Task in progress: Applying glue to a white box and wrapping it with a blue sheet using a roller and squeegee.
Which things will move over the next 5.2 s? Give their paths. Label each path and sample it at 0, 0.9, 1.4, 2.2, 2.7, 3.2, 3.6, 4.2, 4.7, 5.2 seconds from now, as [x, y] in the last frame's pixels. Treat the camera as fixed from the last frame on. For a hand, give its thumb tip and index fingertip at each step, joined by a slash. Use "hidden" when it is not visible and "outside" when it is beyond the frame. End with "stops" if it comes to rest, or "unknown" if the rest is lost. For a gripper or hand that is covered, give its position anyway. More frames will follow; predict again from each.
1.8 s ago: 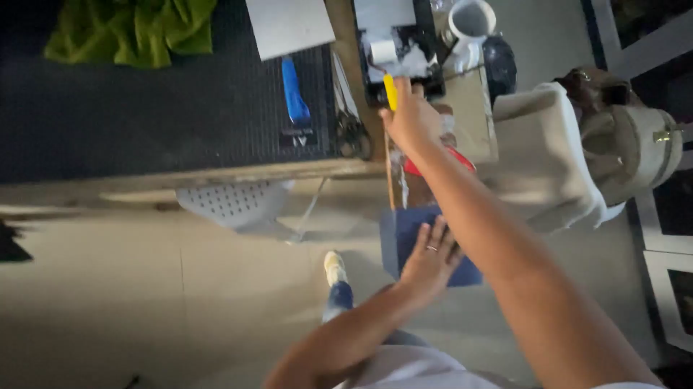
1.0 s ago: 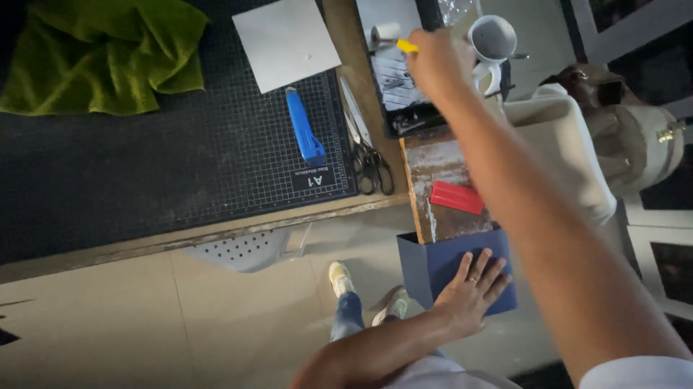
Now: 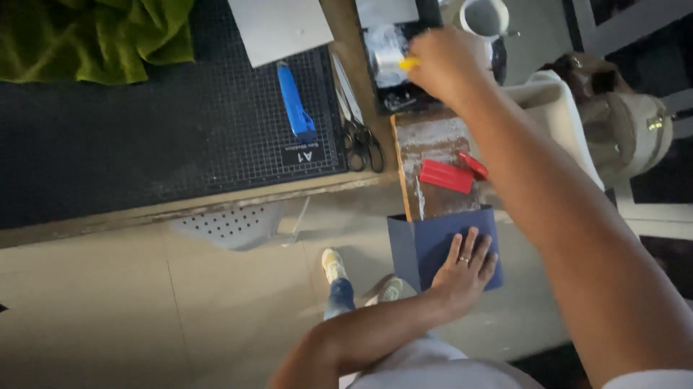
small paint roller with yellow handle: [405, 64] [424, 17] [404, 53] [592, 158] [573, 307] [513, 293] [492, 314] [452, 308] [452, 333] [448, 300]
blue sheet: [444, 253] [444, 253] [444, 253] [462, 263] [324, 255] [383, 260] [385, 243] [386, 249] [383, 253] [387, 258]
left hand: [476, 282]/[495, 256] [476, 287]/[498, 259] [490, 284]/[502, 261] [499, 292]/[518, 269] [429, 319]/[400, 291] [440, 292]/[410, 268] [439, 291]/[415, 266] [441, 294]/[415, 266] [435, 291]/[412, 266] [441, 297]/[412, 269]
right hand: [416, 72]/[419, 68] [431, 18]/[434, 8] [411, 59]/[413, 45] [607, 181]/[612, 159] [596, 340]/[595, 319] [522, 320]/[522, 301] [501, 338]/[499, 317] [460, 330]/[456, 311] [469, 360]/[458, 342] [462, 324]/[453, 309]

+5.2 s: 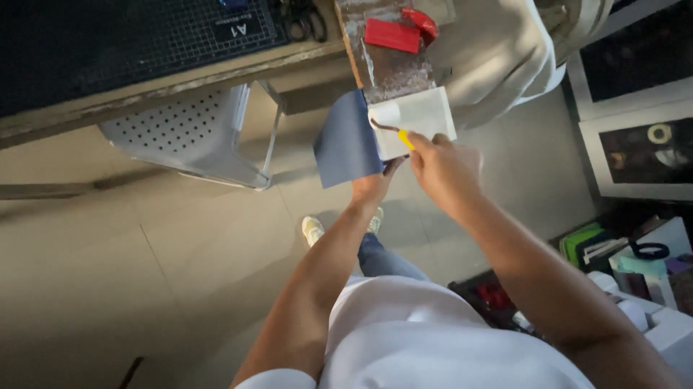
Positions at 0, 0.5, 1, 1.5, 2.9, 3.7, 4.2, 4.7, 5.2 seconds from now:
small paint roller with yellow handle: [403, 134] [439, 150] [464, 133] [460, 135] [480, 96] [456, 95] [492, 80] [515, 74] [539, 96]
blue sheet: [348, 140] [347, 138] [350, 136] [354, 133] [356, 134] [360, 139] [361, 132] stops
left hand: [403, 157]/[372, 138] [398, 166]/[377, 151] [407, 155]/[371, 134] [411, 153]/[379, 134] [411, 152]/[378, 130] [406, 141]/[371, 124] [401, 130]/[372, 117] [395, 135]/[370, 125] [407, 133]/[372, 115]
right hand: [419, 155]/[409, 143] [464, 168]/[446, 154] [492, 133]/[469, 131] [471, 138]/[453, 136] [486, 101]/[487, 106] [455, 102]/[443, 99] [501, 85]/[482, 75] [526, 82]/[509, 67] [567, 93]/[542, 95]

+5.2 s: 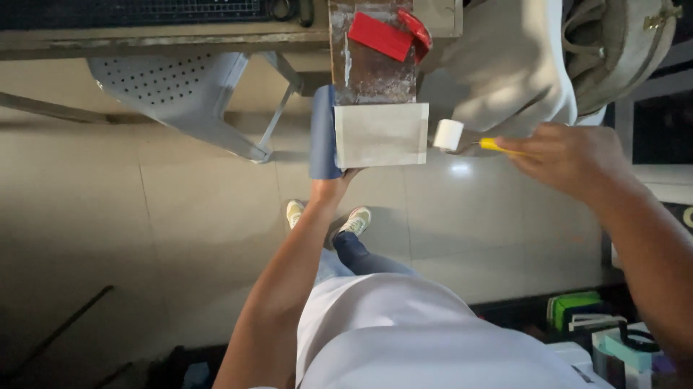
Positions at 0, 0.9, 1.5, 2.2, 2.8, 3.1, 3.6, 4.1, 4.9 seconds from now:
small paint roller with yellow handle: [485, 144] [496, 152] outside outside stops
thin paintbrush: hidden hidden outside outside outside outside outside outside [352, 142]
blue sheet: [324, 133] [320, 135] [313, 136] [315, 138] [311, 140] [313, 140] [312, 139] [306, 131] [317, 140]
left hand: [362, 148]/[336, 120] [363, 166]/[337, 135] [363, 167]/[341, 136] [352, 162]/[349, 140] [360, 165]/[350, 139] [320, 148]/[338, 135] [324, 148]/[345, 135] [357, 161]/[338, 128] [368, 175]/[341, 142]
right hand: [540, 148]/[510, 142] [525, 168]/[515, 143] outside outside outside outside outside outside [346, 141]/[342, 140]

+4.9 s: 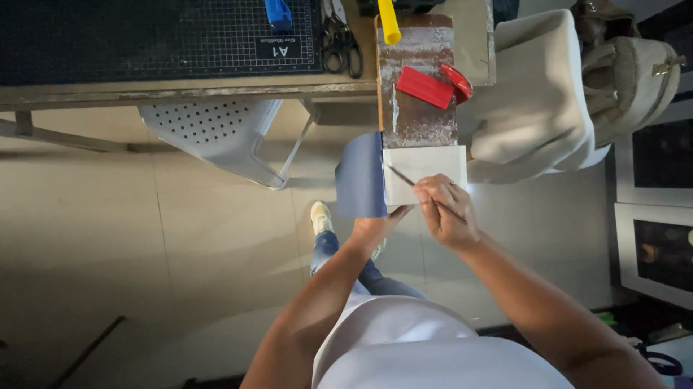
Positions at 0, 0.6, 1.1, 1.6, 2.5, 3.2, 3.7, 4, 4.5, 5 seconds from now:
thin paintbrush: [424, 191] [433, 190] [428, 182] [425, 181] [427, 216] [435, 181] [450, 214] [459, 221] [507, 218] [507, 189]
right hand: [421, 191]/[415, 189] [423, 185]/[419, 188] [424, 184]/[419, 189] [420, 182]/[419, 188] [422, 212]/[421, 219] [429, 179]/[424, 185] [442, 207]/[435, 220] [457, 216]/[448, 220] [518, 216]/[504, 217] [510, 188]/[503, 187]

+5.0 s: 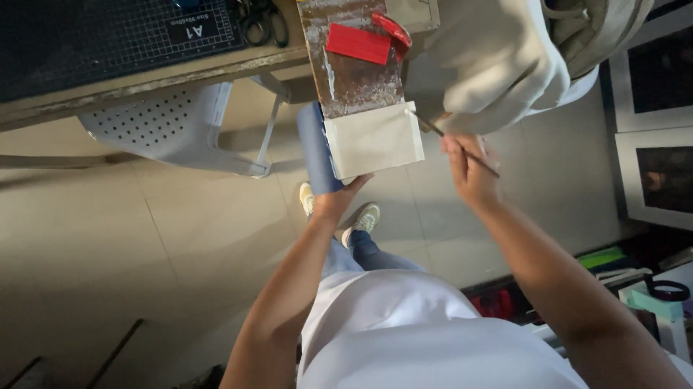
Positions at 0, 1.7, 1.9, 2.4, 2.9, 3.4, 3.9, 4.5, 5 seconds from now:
thin paintbrush: [455, 144] [437, 53] [455, 138] [456, 146] [459, 138] [476, 188] [463, 174] [389, 134] [396, 120]
right hand: [455, 142]/[451, 141] [454, 28]/[450, 49] [457, 130]/[449, 137] [455, 139]/[446, 146] [456, 130]/[446, 136] [473, 180]/[462, 184] [460, 170]/[452, 176] [391, 132]/[383, 134] [393, 115]/[388, 121]

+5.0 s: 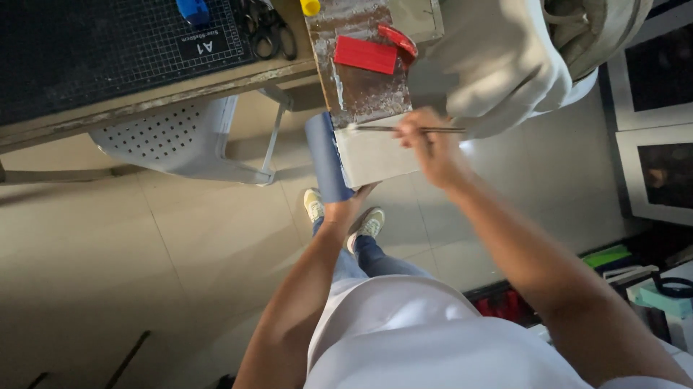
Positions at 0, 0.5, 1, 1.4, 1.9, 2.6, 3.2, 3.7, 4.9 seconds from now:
thin paintbrush: [407, 129] [484, 111] [415, 103] hidden hidden hidden hidden hidden hidden
blue sheet: [328, 158] [327, 156] [324, 159] [313, 164] [235, 169] [467, 117] [428, 130] [422, 134] [383, 153]
left hand: [382, 182]/[352, 156] [381, 189]/[358, 163] [376, 183]/[343, 156] [359, 216]/[339, 193] [331, 232]/[321, 205] [503, 174]/[501, 118] [340, 157]/[336, 155] [342, 160]/[337, 157] [349, 163]/[333, 170]
right hand: [405, 124]/[400, 130] [477, 106]/[469, 114] [407, 86]/[398, 95] outside [398, 9]/[405, 23] [482, 142]/[470, 141] [474, 142]/[483, 143] [471, 144]/[482, 144] [362, 64]/[365, 32]

